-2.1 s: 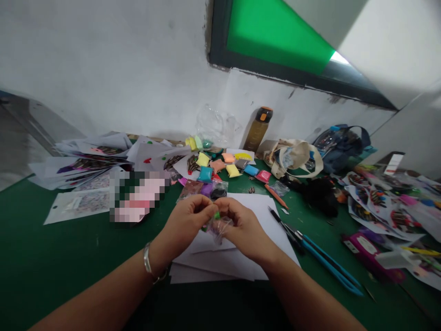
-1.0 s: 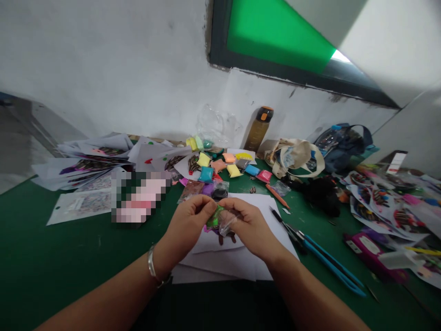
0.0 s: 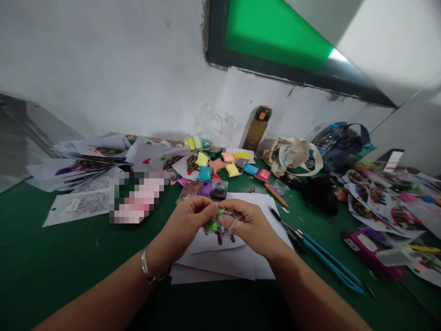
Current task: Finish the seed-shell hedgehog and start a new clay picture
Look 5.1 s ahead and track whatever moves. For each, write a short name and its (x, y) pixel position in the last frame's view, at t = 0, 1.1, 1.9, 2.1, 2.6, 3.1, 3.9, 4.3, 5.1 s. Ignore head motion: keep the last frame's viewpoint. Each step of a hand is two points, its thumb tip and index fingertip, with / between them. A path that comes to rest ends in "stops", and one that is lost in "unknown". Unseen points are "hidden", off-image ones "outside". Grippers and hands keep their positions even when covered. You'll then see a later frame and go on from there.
small clear bag of green clay: (220, 224) (222, 227) (214, 218) (210, 213) (195, 196) stops
left hand: (219, 205)/(216, 214) (222, 207)/(217, 222) (213, 196)/(210, 209) (207, 192)/(203, 206) (195, 182)/(194, 189) stops
right hand: (220, 219)/(215, 210) (222, 222)/(216, 219) (222, 219)/(216, 202) (223, 222)/(218, 193) (239, 200)/(234, 203) (236, 201)/(234, 212) (239, 213)/(233, 209) (237, 212)/(233, 213) (231, 211)/(226, 212)

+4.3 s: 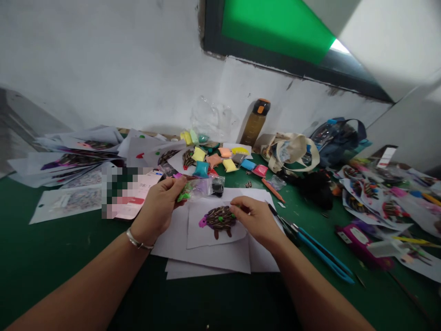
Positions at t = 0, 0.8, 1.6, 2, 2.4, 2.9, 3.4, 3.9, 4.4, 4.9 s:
small clear bag of green clay: (192, 190) (191, 191) (189, 190) (190, 191) (190, 191) (189, 189) (191, 187) (193, 186) (196, 186) (197, 205)
paper card with seed-shell hedgehog: (217, 222) (217, 222) (217, 222) (217, 222) (217, 222) (217, 222) (218, 221) (226, 206) (240, 204) (236, 209)
left hand: (189, 177)/(189, 185) (189, 178)/(187, 187) (187, 176)/(184, 187) (189, 178)/(187, 186) (189, 178)/(186, 187) (187, 176)/(181, 189) (186, 176)/(181, 188) (186, 177)/(183, 187) (193, 183)/(190, 189) (202, 193)/(200, 184)
right hand: (233, 207)/(230, 208) (227, 207)/(222, 208) (231, 209)/(221, 204) (226, 211)/(220, 209) (232, 214)/(222, 213) (241, 207)/(231, 203) (240, 205)/(236, 200) (250, 195)/(250, 199) (264, 190)/(265, 191) (260, 192)/(262, 193)

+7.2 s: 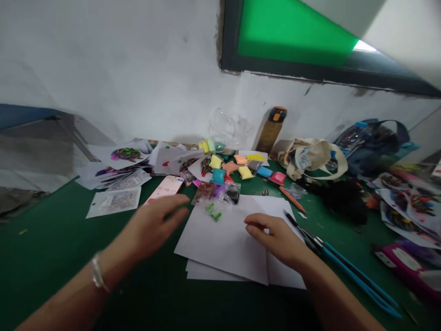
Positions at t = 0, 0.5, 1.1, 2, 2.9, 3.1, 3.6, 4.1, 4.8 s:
small clear bag of green clay: (214, 211) (214, 211) (235, 220) (220, 198) (212, 205) stops
blank white paper sheet: (225, 238) (233, 239) (251, 246) (273, 276) (254, 224) (264, 242) (260, 233) (262, 227) (254, 241)
left hand: (184, 210)/(186, 199) (223, 260)/(230, 240) (225, 242)/(230, 228) (220, 202)/(222, 195) (240, 237)/(254, 229) (239, 235)/(254, 235) (230, 242)/(254, 249) (237, 239)/(246, 247) (237, 273)/(250, 252)
right hand: (250, 227)/(244, 226) (263, 224)/(255, 215) (281, 218)/(269, 213) (286, 219)/(279, 219) (288, 207)/(282, 194) (303, 224)/(287, 215) (297, 235)/(276, 219) (294, 237)/(278, 221) (266, 233)/(273, 243)

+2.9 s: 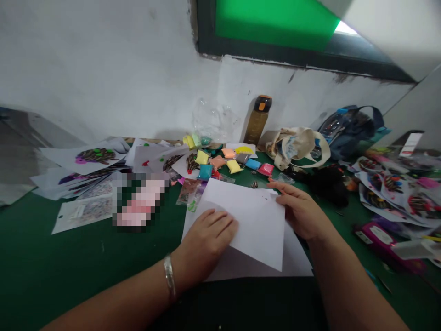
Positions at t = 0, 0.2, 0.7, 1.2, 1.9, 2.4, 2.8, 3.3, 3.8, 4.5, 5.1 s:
blank white paper sheet: (243, 221) (253, 239) (250, 229) (251, 223) (244, 238) (244, 233) (244, 231) (242, 230) (249, 230) (246, 236) (248, 230)
left hand: (228, 237)/(243, 227) (227, 236)/(243, 234) (220, 242)/(244, 246) (226, 239)/(236, 245) (227, 275)/(239, 251) (242, 269)/(257, 249) (244, 265)/(257, 246) (245, 265)/(256, 246) (243, 264)/(256, 247) (239, 262)/(256, 246) (244, 263)/(256, 245)
right hand: (276, 200)/(270, 187) (291, 217)/(274, 209) (286, 227)/(264, 213) (283, 230)/(266, 215) (256, 228)/(263, 237) (259, 224)/(260, 231) (259, 221)/(259, 226) (257, 220)/(259, 228) (271, 215)/(266, 213) (243, 253)/(243, 221) (259, 212)/(251, 203)

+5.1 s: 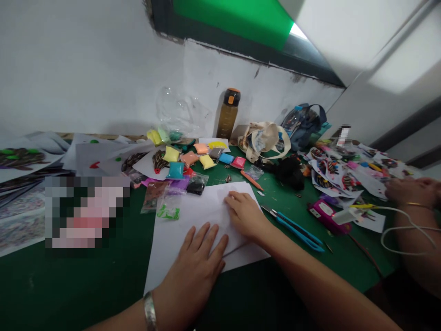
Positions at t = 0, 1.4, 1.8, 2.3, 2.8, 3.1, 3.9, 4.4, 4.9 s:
blue-handled cutting tool: (293, 227) (284, 216) (286, 221) (269, 237) (269, 242) (271, 245) (258, 252) (256, 254) (252, 259)
left hand: (219, 261)/(230, 240) (229, 277)/(231, 240) (229, 276)/(232, 239) (229, 275)/(232, 239) (230, 277)/(232, 239) (230, 276)/(231, 239) (231, 278)/(235, 242) (232, 281)/(234, 241) (235, 287)/(232, 239)
right hand: (232, 207)/(225, 199) (271, 211)/(266, 203) (290, 228)/(285, 213) (277, 246)/(268, 230) (277, 249)/(266, 235) (278, 252)/(266, 238) (268, 260)/(257, 245) (267, 261)/(255, 246) (261, 264)/(249, 249)

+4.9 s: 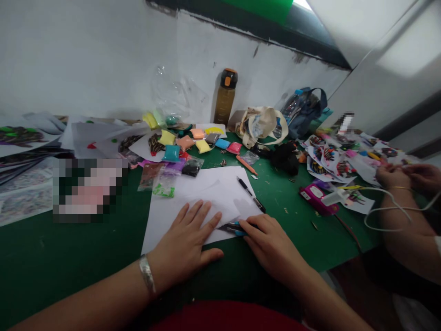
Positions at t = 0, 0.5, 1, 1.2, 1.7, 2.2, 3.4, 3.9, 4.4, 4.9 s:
blank white paper sheet: (216, 204) (217, 206) (217, 209) (218, 209) (216, 206) (213, 208) (204, 215) (209, 212) (209, 204) (212, 204)
white paper half-sheet: hidden hidden hidden hidden hidden hidden (209, 168) (234, 164) (230, 171) (229, 181)
blue-handled cutting tool: (236, 228) (230, 232) (219, 234) (215, 237) (203, 240) (278, 209) (296, 218) stops
left hand: (221, 253)/(222, 215) (222, 258)/(219, 212) (222, 257)/(217, 210) (222, 257)/(216, 211) (222, 248)/(215, 210) (206, 233)/(213, 212) (170, 184)/(173, 181) (198, 234)/(206, 219) (188, 223)/(200, 218) (184, 226)/(200, 218)
right hand: (246, 235)/(236, 223) (241, 239)/(230, 227) (231, 240)/(221, 228) (228, 242)/(218, 229) (218, 248)/(209, 237) (280, 216)/(277, 202) (231, 161)/(234, 143) (250, 158)/(251, 144) (245, 164)/(244, 152) (239, 179)/(233, 170)

